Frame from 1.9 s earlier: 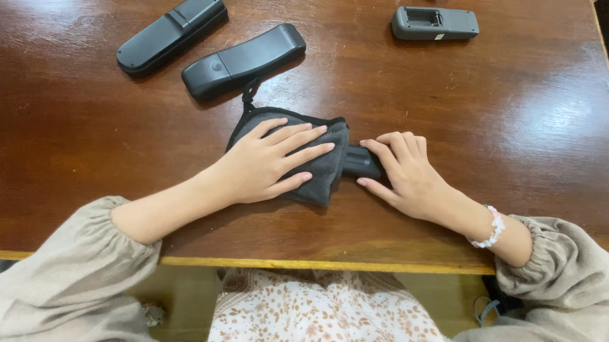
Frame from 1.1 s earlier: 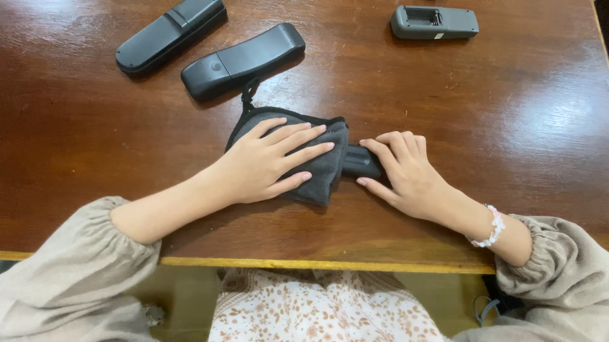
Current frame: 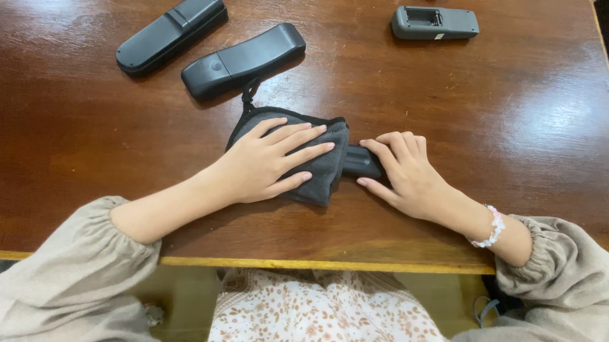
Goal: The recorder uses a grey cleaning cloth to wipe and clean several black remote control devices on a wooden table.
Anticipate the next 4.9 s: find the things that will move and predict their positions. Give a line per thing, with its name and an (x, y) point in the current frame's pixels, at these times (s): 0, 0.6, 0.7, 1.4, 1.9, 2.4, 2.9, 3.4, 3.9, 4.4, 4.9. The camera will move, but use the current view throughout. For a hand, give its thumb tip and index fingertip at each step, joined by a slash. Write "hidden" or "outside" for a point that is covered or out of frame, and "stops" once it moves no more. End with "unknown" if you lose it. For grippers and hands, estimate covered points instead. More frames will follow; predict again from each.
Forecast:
grey cleaning cloth with black trim: (288, 154) (288, 154) (288, 154) (288, 154) (276, 140) (288, 149) (300, 164) (285, 148) (294, 157) (278, 159) (266, 148)
left hand: (309, 177)/(331, 143) (309, 177)/(331, 143) (309, 177)/(331, 143) (309, 177)/(331, 143) (301, 160)/(316, 124) (307, 171)/(330, 139) (310, 204)/(339, 175) (305, 171)/(327, 138) (311, 183)/(337, 152) (307, 183)/(313, 158) (303, 152)/(305, 106)

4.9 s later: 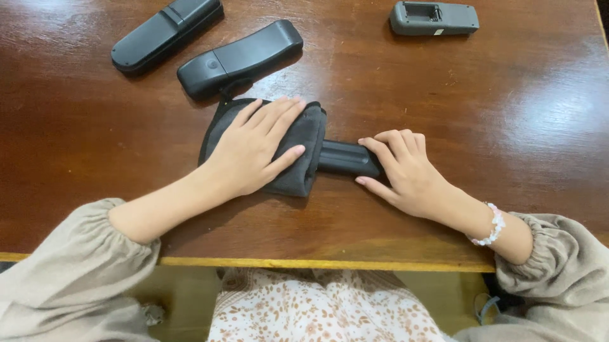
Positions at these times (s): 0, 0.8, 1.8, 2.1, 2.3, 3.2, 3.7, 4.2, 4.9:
grey cleaning cloth with black trim: (265, 146) (266, 149) (267, 147) (263, 142) (271, 154) (272, 148) (277, 155) (268, 145) (269, 146)
left hand: (301, 151)/(303, 103) (305, 175)/(319, 132) (306, 167)/(320, 125) (302, 159)/(309, 118) (306, 185)/(325, 142) (308, 169)/(320, 126) (307, 185)/(332, 160) (307, 164)/(316, 121) (306, 166)/(319, 126)

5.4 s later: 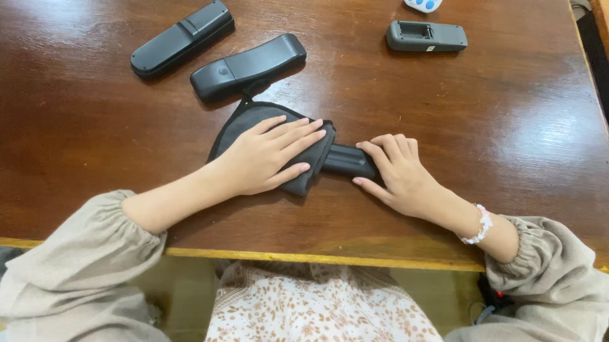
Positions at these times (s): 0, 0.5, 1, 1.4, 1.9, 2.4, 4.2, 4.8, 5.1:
left hand: (307, 169)/(321, 131) (307, 170)/(324, 135) (307, 174)/(325, 139) (305, 173)/(326, 142) (307, 170)/(322, 131) (306, 172)/(324, 137) (307, 170)/(323, 133) (305, 174)/(326, 143) (306, 174)/(326, 141)

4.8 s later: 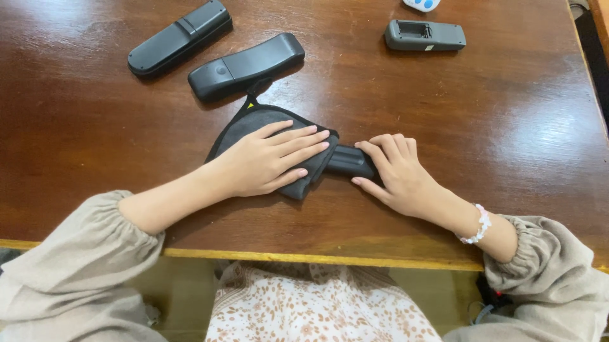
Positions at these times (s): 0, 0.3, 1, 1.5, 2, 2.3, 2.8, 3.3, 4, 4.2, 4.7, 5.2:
grey cleaning cloth with black trim: (273, 150) (273, 149) (273, 149) (273, 149) (273, 150) (272, 149) (279, 156) (269, 143) (274, 148) (275, 150) (283, 157) (290, 171)
left hand: (305, 174)/(325, 142) (305, 173)/(325, 140) (306, 173)/(324, 140) (306, 173)/(324, 139) (306, 173)/(324, 139) (306, 171)/(322, 135) (308, 192)/(332, 157) (306, 160)/(316, 123) (309, 170)/(324, 133) (307, 176)/(326, 141) (311, 185)/(334, 152) (308, 210)/(337, 188)

